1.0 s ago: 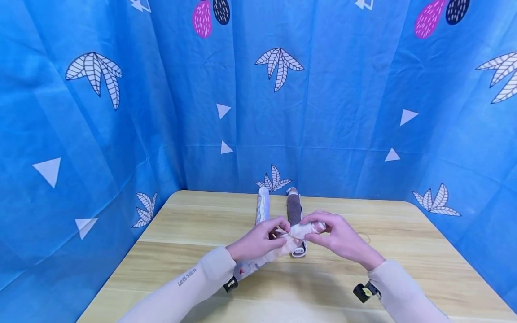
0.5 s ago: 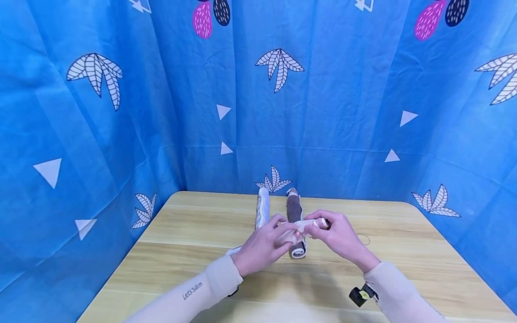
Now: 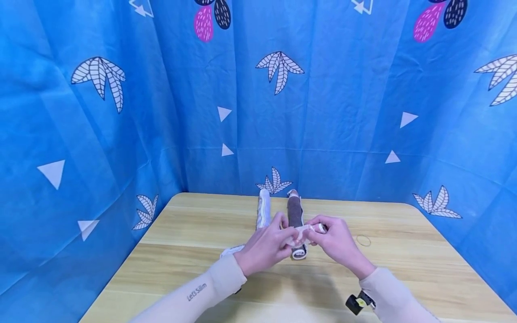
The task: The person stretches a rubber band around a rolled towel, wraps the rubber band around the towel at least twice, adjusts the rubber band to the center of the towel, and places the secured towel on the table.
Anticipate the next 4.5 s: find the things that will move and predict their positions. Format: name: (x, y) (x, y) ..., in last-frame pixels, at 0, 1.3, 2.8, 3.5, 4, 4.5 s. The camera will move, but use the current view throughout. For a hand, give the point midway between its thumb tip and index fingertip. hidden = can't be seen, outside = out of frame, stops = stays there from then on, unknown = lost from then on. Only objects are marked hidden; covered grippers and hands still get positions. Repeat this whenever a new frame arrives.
left hand: (290, 244) (286, 241) (292, 241) (279, 249) (281, 244) (285, 243)

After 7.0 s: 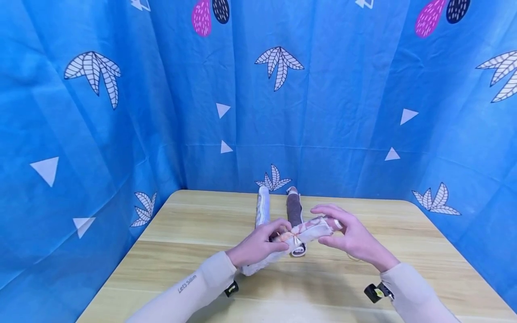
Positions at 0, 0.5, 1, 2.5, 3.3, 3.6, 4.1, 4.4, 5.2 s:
rolled white towel with colorful print: (288, 242) (295, 242) (298, 239) (290, 240) (296, 236) (297, 233) (298, 231) (299, 232) (296, 235)
left hand: (289, 240) (298, 244) (292, 244) (291, 240) (292, 243) (290, 244) (293, 241) (289, 244) (286, 245)

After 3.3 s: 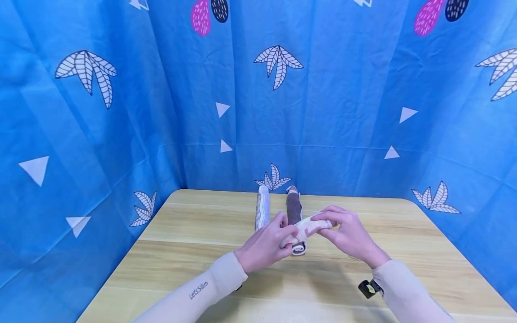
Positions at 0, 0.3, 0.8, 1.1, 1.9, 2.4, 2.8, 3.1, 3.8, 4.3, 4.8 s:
left hand: (291, 242) (290, 242) (292, 239) (289, 243) (285, 244) (289, 236) (295, 243) (296, 241) (289, 246) (283, 250) (288, 242)
right hand: (312, 227) (310, 226) (313, 225) (309, 226) (314, 226) (315, 229) (318, 226) (320, 224) (316, 226) (319, 225) (323, 221)

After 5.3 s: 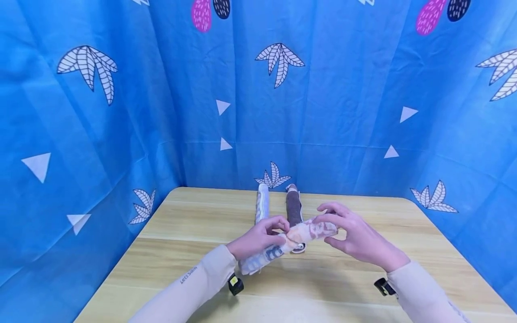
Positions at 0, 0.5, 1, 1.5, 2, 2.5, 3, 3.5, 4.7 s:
left hand: (286, 237) (289, 238) (293, 242) (292, 249) (294, 255) (285, 243) (286, 242) (297, 241) (291, 247)
right hand: (317, 234) (321, 230) (322, 226) (319, 223) (323, 221) (322, 224) (318, 224) (320, 227) (325, 220)

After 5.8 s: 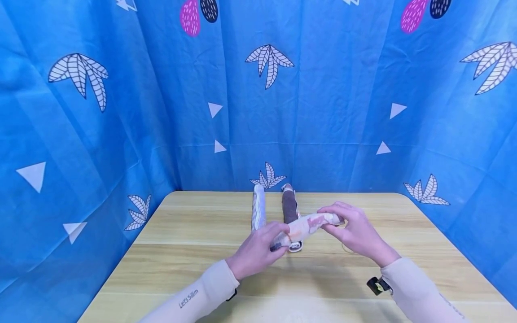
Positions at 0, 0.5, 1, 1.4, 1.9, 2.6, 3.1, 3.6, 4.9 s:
rolled white towel with colorful print: (291, 234) (295, 236) (295, 237) (292, 236) (280, 235) (242, 216) (228, 217) (224, 215) (225, 223)
thin tan rubber band: (288, 237) (290, 238) (288, 239) (287, 237) (278, 236) (247, 216) (230, 214) (227, 213) hidden
left hand: (286, 241) (286, 243) (285, 247) (288, 237) (277, 236) (243, 215) (227, 211) (223, 210) (234, 203)
right hand: (317, 221) (318, 219) (318, 221) (316, 213) (304, 203) (306, 205) (309, 213) (310, 219) (322, 233)

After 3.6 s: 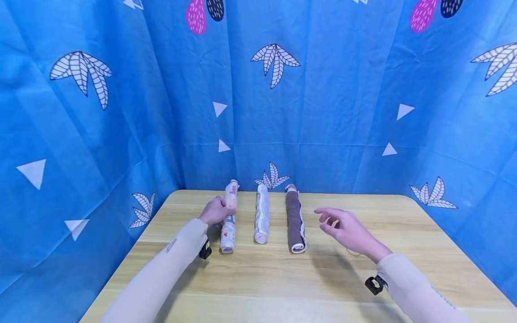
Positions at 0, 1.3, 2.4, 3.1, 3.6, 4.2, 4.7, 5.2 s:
rolled white towel with colorful print: (229, 216) (231, 224) (241, 200) stops
rolled pale lavender towel with wavy stripes: (262, 214) (262, 214) (264, 214) (265, 212) (274, 207) (281, 213) (286, 221) (289, 229)
left hand: (227, 210) (238, 203) (260, 198) (259, 199) (273, 189) (287, 195) (291, 210) (293, 220)
right hand: (314, 220) (326, 235) (337, 241) (344, 246) (343, 252) (347, 258) (354, 257) (345, 253)

